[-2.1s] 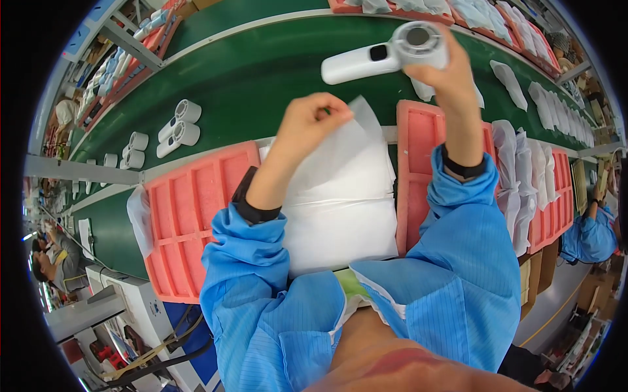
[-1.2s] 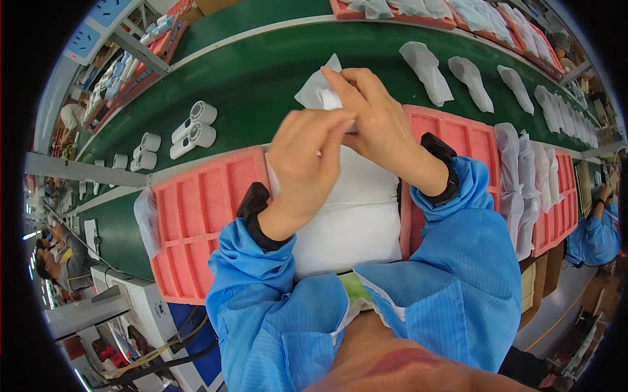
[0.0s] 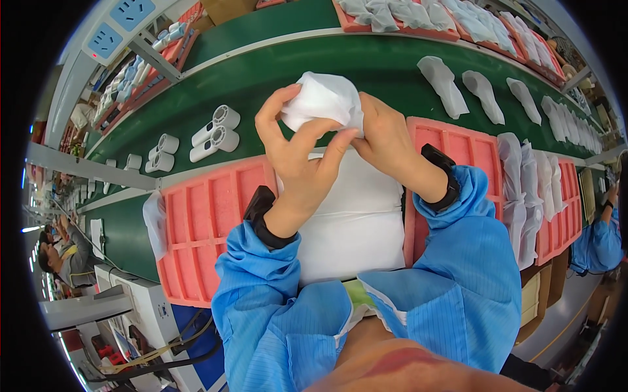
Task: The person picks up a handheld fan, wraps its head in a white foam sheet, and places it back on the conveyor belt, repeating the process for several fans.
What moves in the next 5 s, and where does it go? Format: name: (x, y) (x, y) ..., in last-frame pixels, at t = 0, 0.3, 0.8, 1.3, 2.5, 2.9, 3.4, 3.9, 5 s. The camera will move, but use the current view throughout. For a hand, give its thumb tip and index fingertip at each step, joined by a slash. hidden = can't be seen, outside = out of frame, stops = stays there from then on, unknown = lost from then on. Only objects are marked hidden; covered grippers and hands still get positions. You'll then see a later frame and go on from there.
white handheld fan: (329, 104) (318, 114) (389, 74) (419, 80) stops
white handheld fan: (214, 144) (214, 144) (223, 144) (339, 111) (412, 80) (369, 112) (355, 108) (326, 111) (339, 101)
white foam wrapping sleeve: (327, 102) (311, 114) (389, 74) (419, 80) stops
white foam wrapping sleeve: hidden hidden hidden hidden (356, 161) (339, 118) (340, 97) (325, 110) (339, 101)
left hand: (341, 124)/(330, 113) (288, 95)/(278, 90) (244, 132)/(222, 117) (334, 124)/(319, 92) (361, 140)/(359, 138) (322, 105)/(325, 105) (348, 135)/(346, 128) (341, 118)/(323, 85) (288, 94)/(273, 87)
right hand: (349, 124)/(348, 95) (344, 141)/(341, 120) (399, 94)/(404, 70) (338, 132)/(336, 92) (428, 99)/(420, 64) (380, 137)/(357, 96) (358, 129)/(340, 81) (344, 127)/(348, 85) (354, 117)/(354, 99)

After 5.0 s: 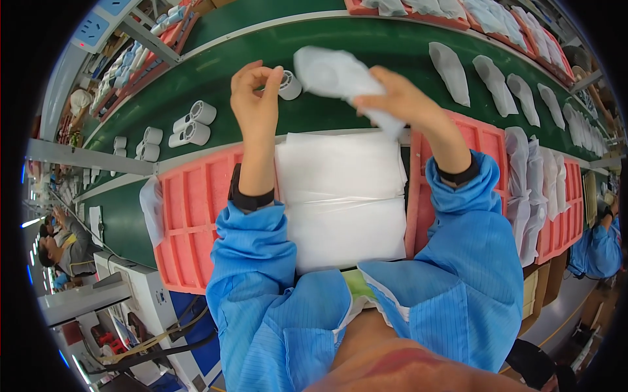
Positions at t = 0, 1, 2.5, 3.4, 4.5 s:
white handheld fan: (345, 83) (449, 78) stops
white handheld fan: (282, 87) (353, 85) (365, 88) (342, 73) (412, 66)
white handheld fan: (189, 135) (189, 135) (189, 135) (189, 135) (239, 125)
white foam wrapping sleeve: (345, 83) (449, 78) stops
white foam wrapping sleeve: hidden hidden (349, 77) (340, 71) (412, 66)
left hand: (290, 75)/(274, 68) (388, 157)/(380, 143) (360, 117)/(362, 106) (325, 95)/(289, 70) (268, 119)/(246, 93)
right hand: (359, 101)/(359, 83) (355, 99)/(357, 67) (365, 107)/(357, 53) (358, 111)/(356, 77) (372, 89)/(376, 54)

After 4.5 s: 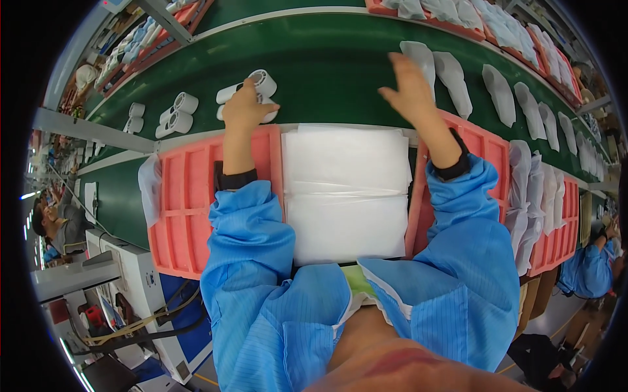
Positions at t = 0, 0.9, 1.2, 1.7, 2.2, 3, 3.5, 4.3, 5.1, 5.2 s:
white handheld fan: (247, 111) (381, 80) (395, 74) (433, 93) (369, 98) (341, 96) (347, 78) (422, 63) (451, 74) (451, 74)
white handheld fan: (245, 87) (245, 87) (245, 87) (245, 87) (245, 87) (245, 87) (245, 87) (245, 87) (409, 62) (456, 69)
white foam wrapping sleeve: hidden (339, 155) (341, 157) (364, 140) (344, 77) (341, 92) (345, 76) (420, 61) (451, 74) (451, 74)
white foam wrapping sleeve: hidden hidden hidden hidden hidden hidden hidden (345, 145) (367, 135) (359, 130)
left hand: (276, 107)/(257, 79) (390, 164)/(383, 154) (392, 160)/(386, 153) (371, 117)/(369, 116) (342, 83)/(347, 81) (364, 108)/(349, 63) (351, 98)/(339, 82) (399, 160)/(396, 149) (376, 121)/(374, 119) (372, 113)/(371, 110)
right hand: (384, 88)/(391, 54) (380, 93)/(388, 65) (397, 88)/(405, 56) (444, 114)/(440, 68) (373, 115)/(362, 66) (369, 131)/(371, 73) (372, 109)/(377, 81) (411, 77)/(422, 53) (430, 85)/(436, 48) (470, 96)/(472, 55)

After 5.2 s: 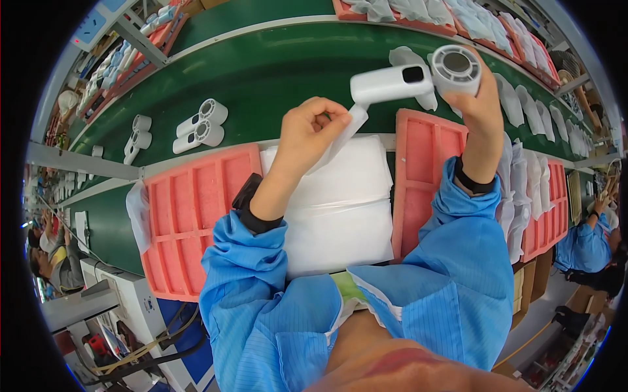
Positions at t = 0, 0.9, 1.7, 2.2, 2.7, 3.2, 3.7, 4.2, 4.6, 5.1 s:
white handheld fan: (417, 77) (393, 106) (432, 92) (430, 89) (435, 92) (440, 94) (460, 103) (439, 95) (391, 114) (373, 101)
white foam wrapping sleeve: (336, 139) (328, 147) (318, 158) (325, 159) (335, 158) (333, 161) (349, 155) (344, 149) (338, 120) (314, 87)
left hand: (347, 121)/(346, 119) (312, 107)/(319, 103) (355, 161)/(350, 143) (338, 144)/(330, 138) (373, 184)/(370, 178) (376, 180)/(369, 174) (357, 135)/(356, 138) (350, 120)/(349, 122) (327, 101)/(332, 104) (314, 93)/(313, 91)
right hand: (442, 94)/(441, 53) (393, 123)/(389, 81) (425, 111)/(436, 71) (419, 96)/(424, 59) unknown

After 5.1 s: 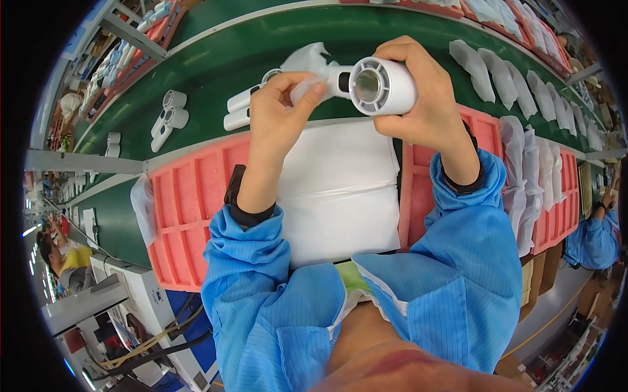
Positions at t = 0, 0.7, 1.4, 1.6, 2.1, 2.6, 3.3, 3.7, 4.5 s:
white handheld fan: (365, 84) (349, 79) (349, 71) (332, 89) (351, 72) (349, 68) (342, 76) (335, 113) (464, 64)
white handheld fan: (245, 118) (245, 118) (245, 118) (245, 118) (245, 118) (245, 118) (245, 118) (279, 109) (323, 101)
white foam wrapping sleeve: (310, 71) (333, 83) (349, 70) (330, 89) (348, 73) (348, 69) (341, 76) (334, 113) (464, 64)
left hand: (310, 77)/(310, 75) (361, 119)/(368, 96) (334, 102)/(308, 72) (350, 108)/(330, 91) (334, 95)/(310, 85) (338, 103)/(322, 89) (327, 96)/(313, 91) (270, 66)/(269, 70) (380, 155)/(373, 149)
right hand: (381, 105)/(380, 59) (344, 99)/(346, 49) (344, 112)/(342, 75) (340, 108)/(342, 79) (344, 108)/(341, 88) (343, 106)/(344, 86) (338, 111)/(338, 81) (358, 134)/(346, 106) (345, 116)/(342, 87)

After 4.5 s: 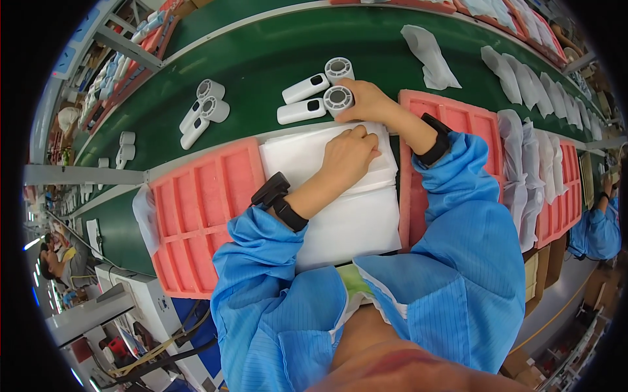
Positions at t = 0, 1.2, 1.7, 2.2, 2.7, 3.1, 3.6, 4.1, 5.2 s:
white handheld fan: (316, 106) (339, 92) (330, 105) (351, 72) (295, 79) (299, 75) (409, 38) (437, 54) (437, 54)
white handheld fan: (319, 81) (319, 81) (319, 81) (319, 81) (319, 81) (319, 81) (319, 81) (380, 76) (351, 84)
white foam wrapping sleeve: (322, 157) (306, 98) (315, 83) (332, 58) (252, 71) (270, 74) (409, 38) (437, 54) (437, 54)
white foam wrapping sleeve: hidden hidden hidden hidden hidden hidden (336, 158) (326, 153) (309, 95)
left hand: (377, 156)/(370, 150) (285, 85)/(295, 84) (306, 90)/(308, 89) (352, 122)/(347, 90) (316, 105)/(294, 74) (329, 103)/(313, 98) (369, 133)/(357, 121) (380, 154)/(370, 145) (302, 88)/(301, 91)
right hand: (339, 119)/(336, 90) (342, 119)/(324, 65) (333, 122)/(317, 72) (340, 97)/(349, 53) (332, 128)/(325, 85) (337, 114)/(338, 83) (410, 59)/(420, 48) (396, 79)/(393, 57) (373, 104)/(370, 58)

